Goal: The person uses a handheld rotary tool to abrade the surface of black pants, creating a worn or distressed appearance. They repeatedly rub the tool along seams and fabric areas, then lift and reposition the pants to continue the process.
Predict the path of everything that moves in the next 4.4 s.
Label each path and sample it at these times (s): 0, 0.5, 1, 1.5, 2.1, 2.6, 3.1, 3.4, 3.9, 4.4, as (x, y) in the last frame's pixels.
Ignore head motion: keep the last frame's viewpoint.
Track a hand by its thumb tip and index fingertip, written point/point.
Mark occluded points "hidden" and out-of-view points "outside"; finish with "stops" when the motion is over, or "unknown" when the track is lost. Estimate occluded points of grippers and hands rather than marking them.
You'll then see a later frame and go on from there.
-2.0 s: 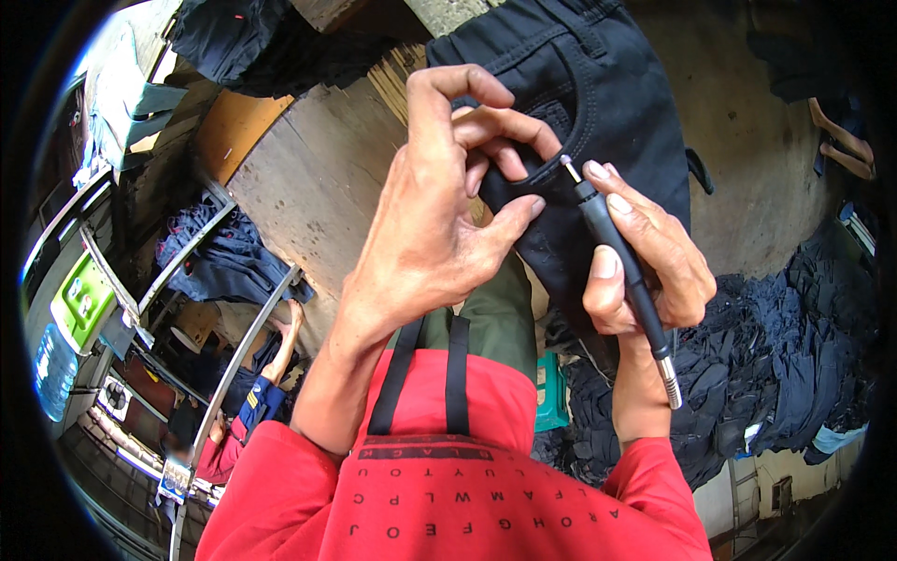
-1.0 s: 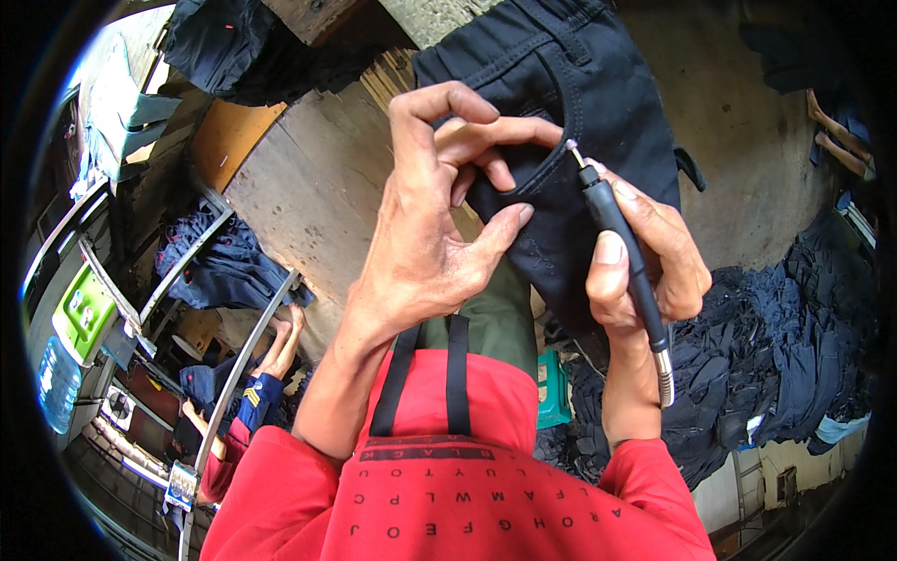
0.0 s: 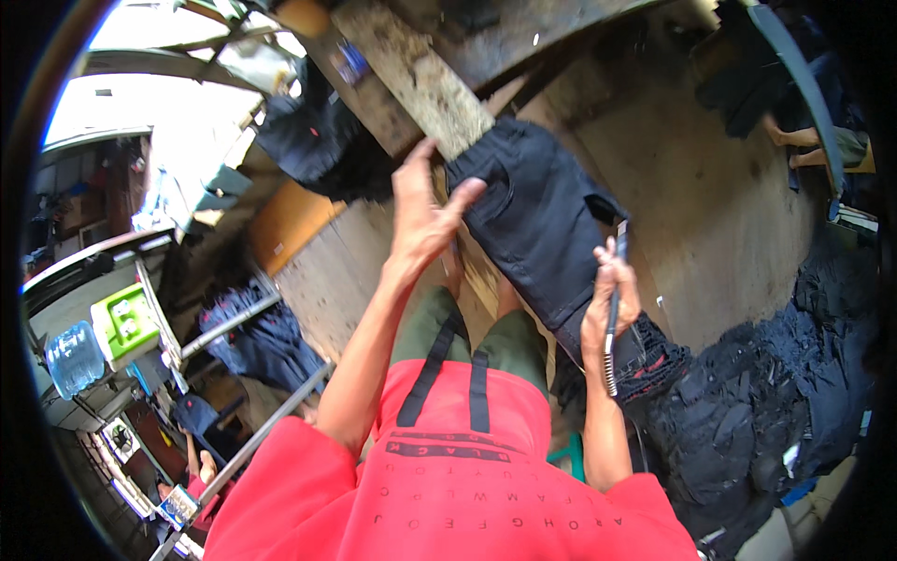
black handheld rotary tool: (617, 288) (593, 308) (556, 273) (570, 279) (526, 240) (565, 208) (567, 249) (545, 239) (631, 260) (633, 259)
black pants: (540, 217) (559, 227) (527, 186) (522, 187) (509, 175) (498, 171) (525, 184) (508, 164) (523, 181) (517, 192)
left hand: (483, 189)/(430, 139) (532, 200)/(523, 187) (500, 151)/(499, 117) (501, 201)/(503, 188) (491, 211)/(502, 168) (487, 184)/(433, 107) (491, 225)/(488, 185) (461, 196)/(442, 170) (477, 180)/(443, 142) (464, 209)/(465, 221)
right hand: (606, 267)/(610, 251) (573, 277)/(600, 270) (525, 244)/(563, 236) (556, 246)/(560, 232) (518, 225)/(512, 204) (554, 197)/(550, 178) (526, 238)/(558, 216) (511, 230)/(541, 208) (596, 231)/(618, 222) (596, 238)/(618, 224)

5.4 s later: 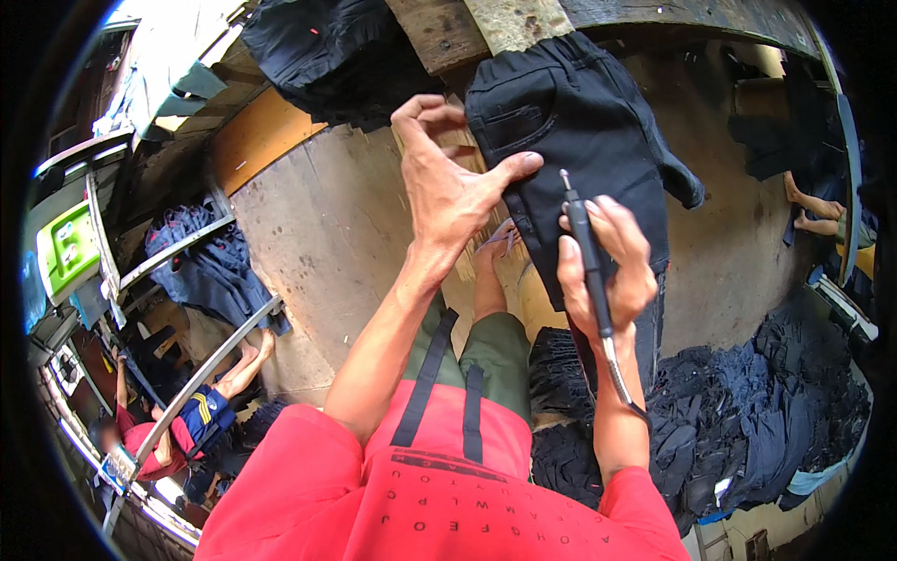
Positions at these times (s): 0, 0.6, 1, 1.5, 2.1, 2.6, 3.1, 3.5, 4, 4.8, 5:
black handheld rotary tool: (589, 262) (568, 239) (568, 239) (571, 251) (576, 246) (580, 258) (587, 251) (589, 259) (589, 267) (617, 299) (600, 295)
black pants: (582, 147) (581, 137) (577, 138) (580, 142) (580, 143) (583, 146) (585, 148) (585, 150) (585, 154) (603, 166) (601, 170)
left hand: (534, 149)/(472, 109) (535, 152)/(499, 115) (540, 150)/(498, 118) (540, 151)/(497, 117) (537, 150)/(496, 116) (533, 152)/(491, 117) (534, 152)/(492, 118) (534, 152)/(491, 119) (539, 154)/(494, 117) (570, 126)/(561, 76) (559, 226)/(588, 182)
right hand: (577, 240)/(597, 207) (564, 218)/(561, 185) (561, 221)/(562, 188) (565, 230)/(566, 199) (570, 224)/(571, 195) (576, 239)/(577, 209) (582, 230)/(584, 199) (584, 237)/(585, 206) (586, 247)/(588, 217) (609, 278)/(617, 252) (594, 273)/(601, 247)

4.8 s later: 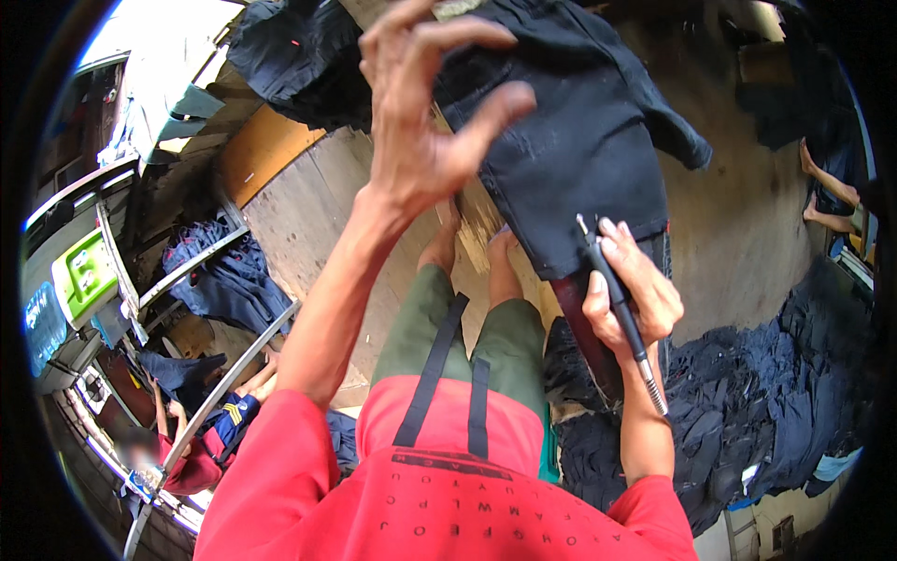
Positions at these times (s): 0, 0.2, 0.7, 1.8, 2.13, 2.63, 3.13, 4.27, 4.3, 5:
black handheld rotary tool: (611, 288) (592, 283) (581, 268) (597, 281) (608, 286) (591, 265) (590, 278) (589, 313) (589, 313) (602, 327)
black pants: (575, 140) (582, 146) hidden (585, 169) (588, 171) (585, 170) (583, 170) (590, 184) (590, 185) (568, 164)
left hand: (533, 101)/(510, 48) (541, 211)/(569, 160) unknown
right hand: (601, 265)/(607, 235) (585, 260)/(589, 231) (574, 248)/(571, 217) (593, 262)/(593, 231) (604, 266)/(606, 236) (587, 244)/(589, 209) (584, 257)/(587, 226) (584, 293)/(586, 260) (586, 294)/(589, 262) (597, 309)/(604, 284)

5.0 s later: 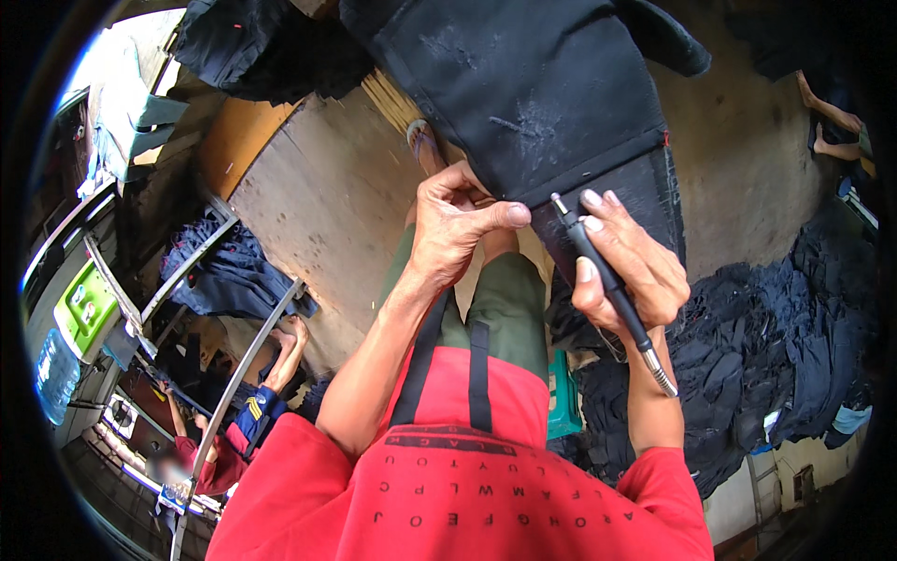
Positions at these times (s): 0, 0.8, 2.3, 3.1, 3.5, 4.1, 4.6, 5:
black handheld rotary tool: (600, 271) (582, 280) (624, 265) (608, 270) (614, 268) (620, 264) (631, 259) (639, 254)
black pants: (533, 77) (538, 88) (533, 89) (537, 92) (532, 95) (530, 96) stops
left hand: (528, 213)/(510, 178) (528, 214)/(510, 186) (519, 211)/(508, 188) (516, 203)/(508, 174) stops
right hand: (591, 248)/(595, 215) (576, 257)/(567, 229) (617, 241)/(623, 204) (599, 247)/(599, 213) (606, 244)/(608, 209) (611, 242)/(615, 205) (627, 238)/(632, 197) (632, 233)/(642, 194)

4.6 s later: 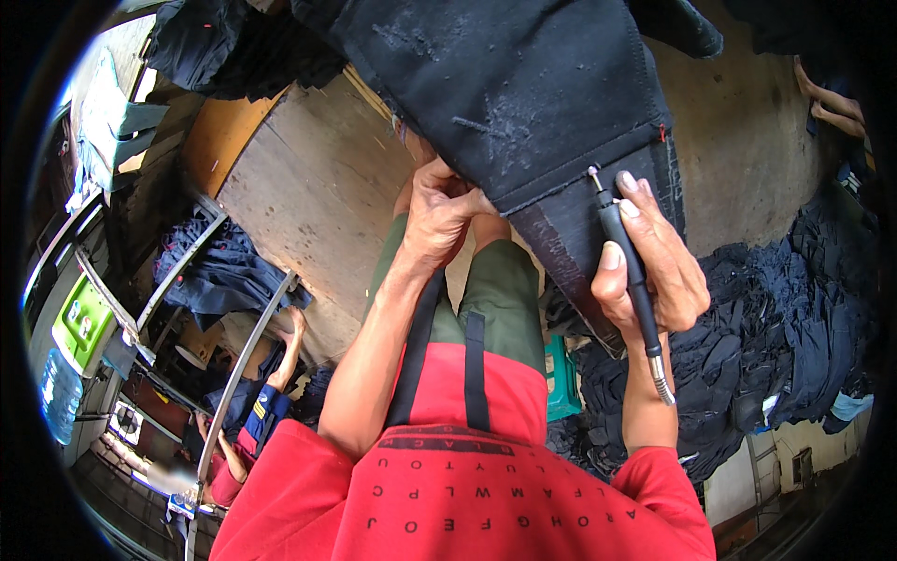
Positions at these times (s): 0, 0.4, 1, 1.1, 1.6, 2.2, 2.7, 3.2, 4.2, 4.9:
black handheld rotary tool: (628, 262) (636, 256) (651, 251) (653, 251) (663, 243) (646, 253) (611, 270) (724, 258) (556, 205) (608, 450)
black pants: (512, 81) (509, 83) (508, 85) (509, 85) (511, 83) (510, 80) (513, 78) (500, 55) (481, 7) (603, 276)
left hand: (498, 199)/(489, 162) (495, 200)/(489, 162) (497, 200)/(489, 161) (497, 199)/(490, 162) (497, 200)/(490, 162) (498, 200)/(492, 160) (498, 202)/(493, 161) (466, 201)/(465, 155) outside (579, 342)/(591, 322)
right hand: (624, 238)/(629, 193) (629, 232)/(641, 190) (640, 225)/(657, 184) (642, 223)/(661, 184) (652, 215)/(673, 180) (637, 232)/(651, 189) (603, 243)/(606, 207) (741, 238)/(751, 189) (579, 168)/(618, 165) (641, 435)/(643, 433)

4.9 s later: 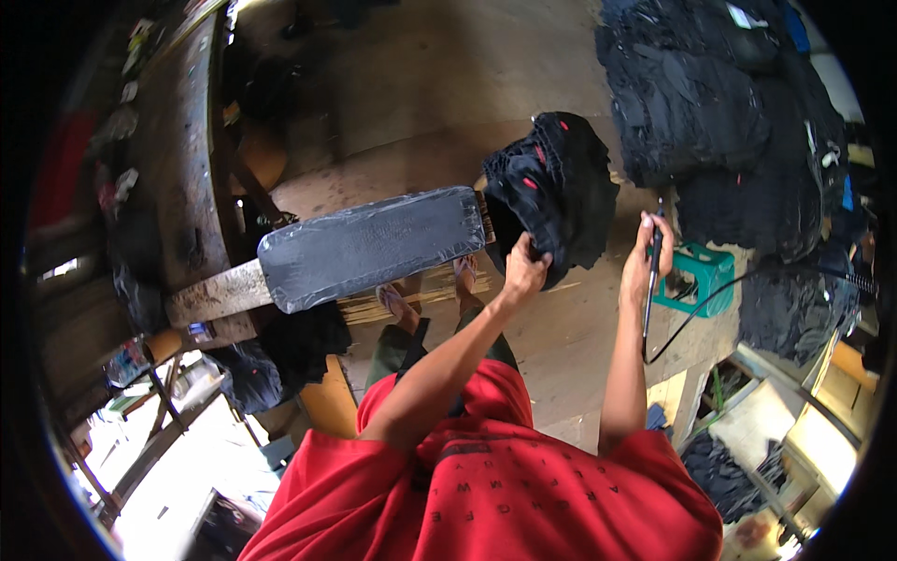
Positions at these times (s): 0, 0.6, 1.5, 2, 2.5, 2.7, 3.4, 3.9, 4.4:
black handheld rotary tool: (653, 262) (522, 308) (544, 358) (589, 212) (586, 222) (561, 242) (314, 315) (357, 236) (324, 273)
black pants: (530, 210) (336, 354) (257, 369) stops
black pants: (577, 161) (577, 161) (577, 161) (560, 180) (550, 179) (542, 191) (380, 232) (377, 236) (392, 222)
left hand: (542, 257)/(532, 240) (356, 386)/(344, 379) (270, 460)/(284, 418) outside/(607, 531) (517, 180)/(505, 141) (514, 192)/(522, 153) (272, 239)/(275, 210) (318, 278)/(298, 262) (314, 284)/(277, 265)
right hand: (646, 219)/(651, 215) (483, 277)/(487, 263) (524, 320)/(524, 301) (565, 186)/(587, 182) (575, 210)/(586, 193) (545, 233)/(561, 215) (311, 317)/(305, 304) (340, 259)/(333, 232) (321, 278)/(306, 255)

